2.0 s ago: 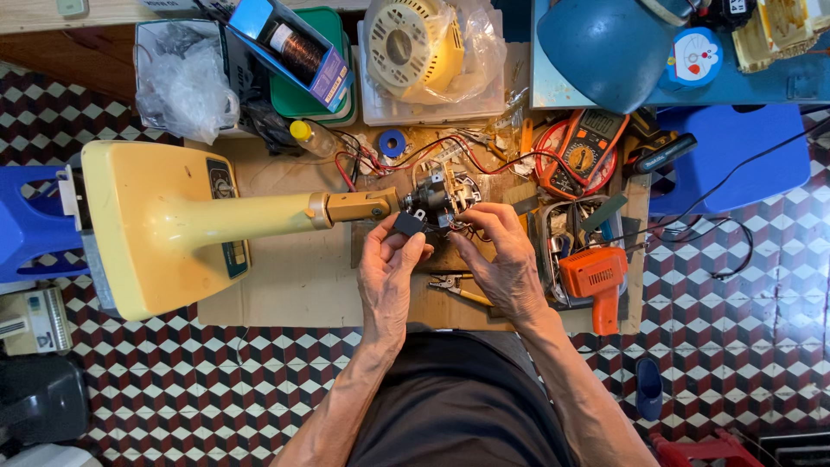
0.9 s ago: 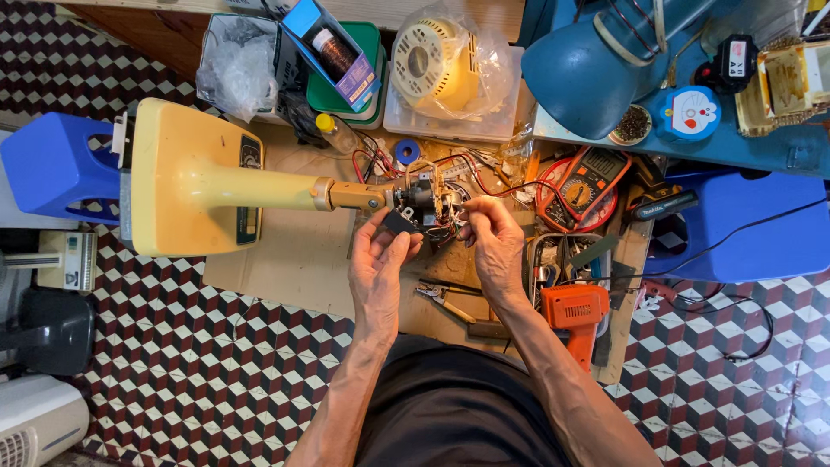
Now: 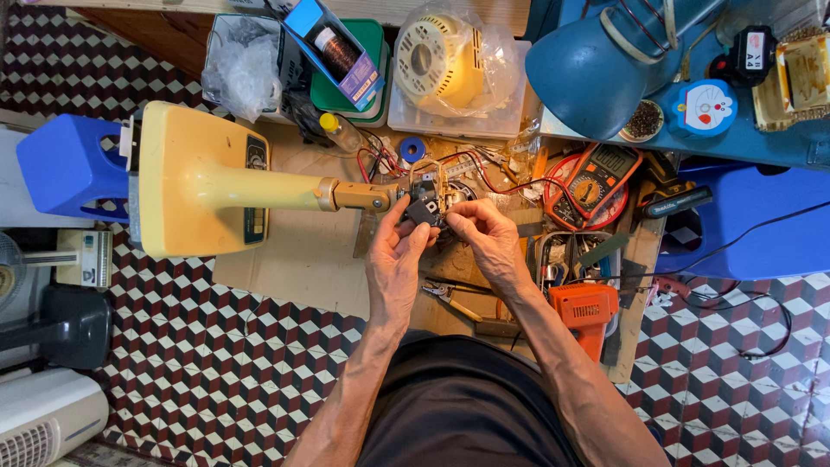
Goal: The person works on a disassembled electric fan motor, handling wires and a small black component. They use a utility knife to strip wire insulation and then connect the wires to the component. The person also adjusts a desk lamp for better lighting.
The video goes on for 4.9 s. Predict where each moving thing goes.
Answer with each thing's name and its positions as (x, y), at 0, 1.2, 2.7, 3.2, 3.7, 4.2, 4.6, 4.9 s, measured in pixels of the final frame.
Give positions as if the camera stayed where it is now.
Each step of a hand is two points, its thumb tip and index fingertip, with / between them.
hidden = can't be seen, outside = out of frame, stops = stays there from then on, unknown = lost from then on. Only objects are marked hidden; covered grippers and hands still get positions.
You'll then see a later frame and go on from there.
left hand: (423, 229)/(407, 199) (415, 226)/(418, 221) stops

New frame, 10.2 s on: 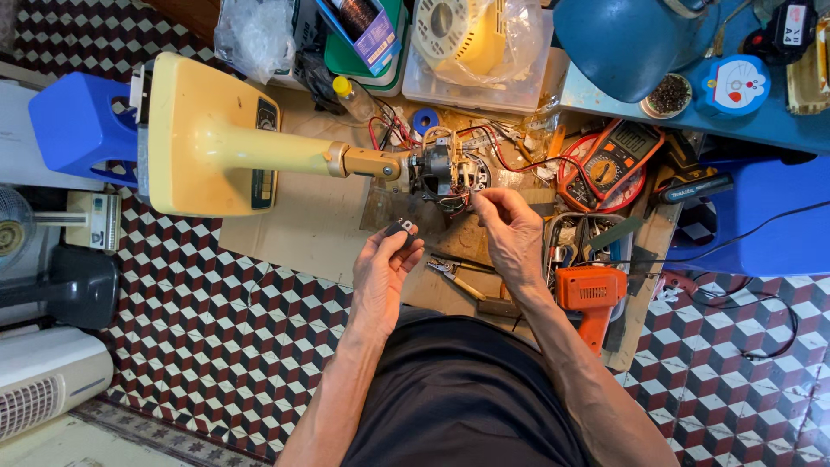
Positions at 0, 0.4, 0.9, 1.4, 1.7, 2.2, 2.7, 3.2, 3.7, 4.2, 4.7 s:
small black capacitor: (401, 232) (418, 229) (425, 249) (441, 218) (446, 224) (438, 242) (420, 230) (438, 242) (437, 239) (424, 239) (420, 234)
left hand: (398, 233)/(399, 227) (414, 231)/(416, 218) (424, 227)/(427, 228) (462, 205)/(460, 193) (466, 212)/(466, 200) (458, 232)/(458, 218) (442, 215)/(435, 200) (458, 227)/(456, 217) (458, 226)/(455, 217) (450, 226)/(449, 218) (447, 220)/(448, 219)
right hand: (477, 202)/(475, 199) (497, 176)/(493, 180) (505, 164)/(499, 171) (506, 150)/(500, 160) (506, 155)/(499, 166) (505, 197)/(506, 188) (505, 207)/(501, 196) (484, 213)/(473, 200) (471, 195)/(468, 202) (477, 204)/(478, 199) (472, 196)/(471, 191)

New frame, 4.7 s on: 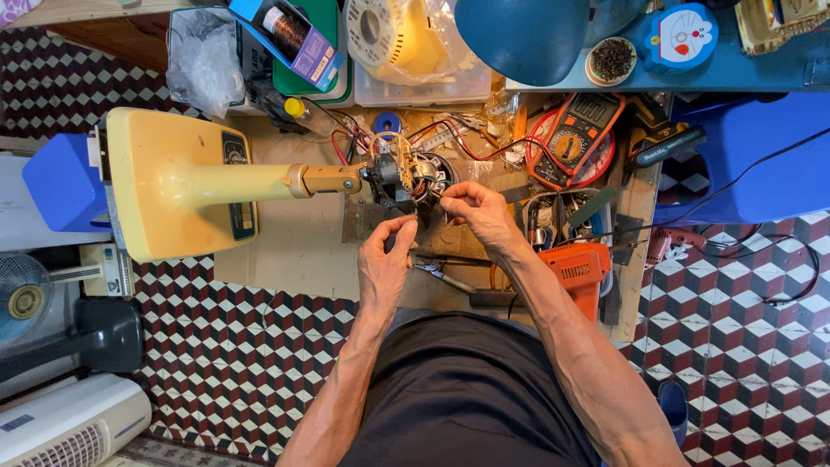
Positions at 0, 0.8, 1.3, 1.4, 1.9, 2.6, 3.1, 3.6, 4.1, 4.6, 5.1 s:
small black capacitor: (390, 243) (402, 243) (409, 244) (409, 243) (406, 242) (414, 257) (415, 259) (390, 237) (412, 239) (428, 243) (417, 245)
left hand: (413, 224)/(417, 222) (443, 231)/(445, 229) (430, 230)/(432, 226) (431, 229)/(432, 224) (427, 226)/(430, 221) (419, 226)/(430, 223) (427, 226)/(430, 225) (414, 221)/(416, 222) (436, 226)/(434, 224) (449, 229)/(442, 228) (440, 232)/(436, 231)
right hand: (437, 196)/(435, 190) (446, 203)/(444, 201) (445, 208)/(442, 203) (447, 207)/(445, 204) (446, 205)/(442, 204) (448, 208)/(444, 201) (446, 211)/(442, 204) (444, 210)/(439, 205) (451, 181)/(438, 187) (430, 196)/(439, 184) (434, 193)/(441, 180)

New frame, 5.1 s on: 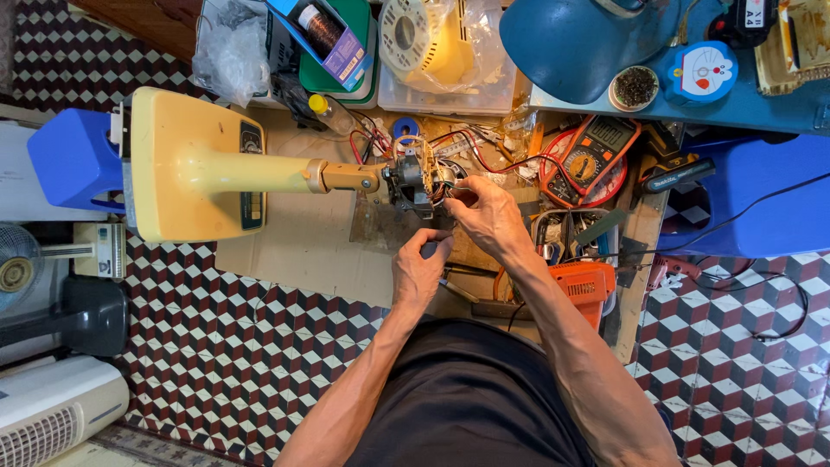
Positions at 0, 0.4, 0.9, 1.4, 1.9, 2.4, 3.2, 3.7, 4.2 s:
small black capacitor: (428, 249) (398, 237) (413, 232) (423, 238) (424, 239) (422, 245) (401, 216) (404, 216) (405, 210)
left hand: (452, 238)/(447, 237) (424, 222)/(419, 217) (438, 217)/(433, 202) (441, 227)/(435, 198) (440, 228)/(437, 202) (441, 235)/(436, 204) (396, 212)/(397, 201) (402, 215)/(403, 203) (404, 214)/(400, 192)
right hand: (450, 200)/(457, 188) (450, 190)/(448, 177) (465, 193)/(461, 189) (465, 196)/(463, 187) (466, 191)/(457, 184) (445, 197)/(443, 185) (462, 188)/(457, 181) stops

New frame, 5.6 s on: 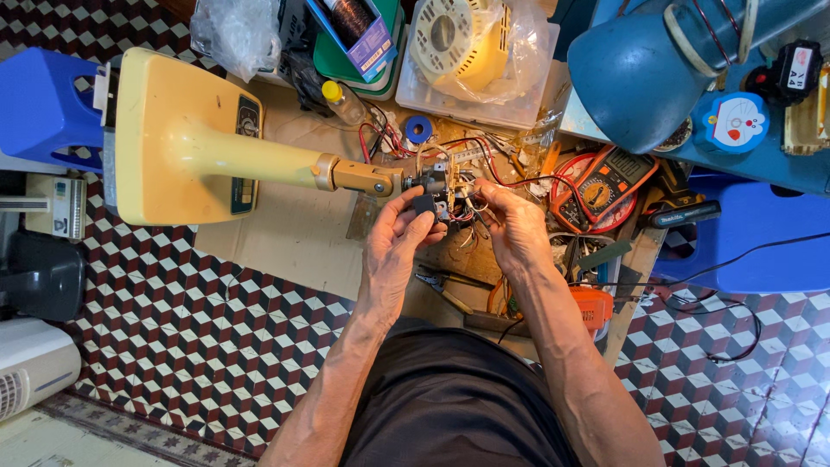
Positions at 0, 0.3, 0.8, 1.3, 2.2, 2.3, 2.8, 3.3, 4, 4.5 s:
small black capacitor: (423, 204) (422, 205) (415, 209) (402, 216) (413, 237) (411, 238) (412, 237) (418, 272) hidden hidden
left hand: (425, 216)/(420, 192) (422, 210)/(421, 192) (415, 212)/(412, 191) (398, 218)/(397, 197) (410, 240)/(406, 217) (409, 241)/(405, 217) (410, 242)/(406, 218) (433, 240)/(431, 240) (458, 247)/(460, 240) (438, 244)/(440, 239)
right hand: (489, 187)/(483, 180) (487, 191)/(482, 181) (488, 192)/(483, 185) (484, 192)/(476, 186) (479, 177)/(469, 173) (480, 176)/(469, 173) (479, 177)/(470, 172) (476, 176)/(468, 172) (484, 182)/(474, 174) (482, 182)/(472, 174)

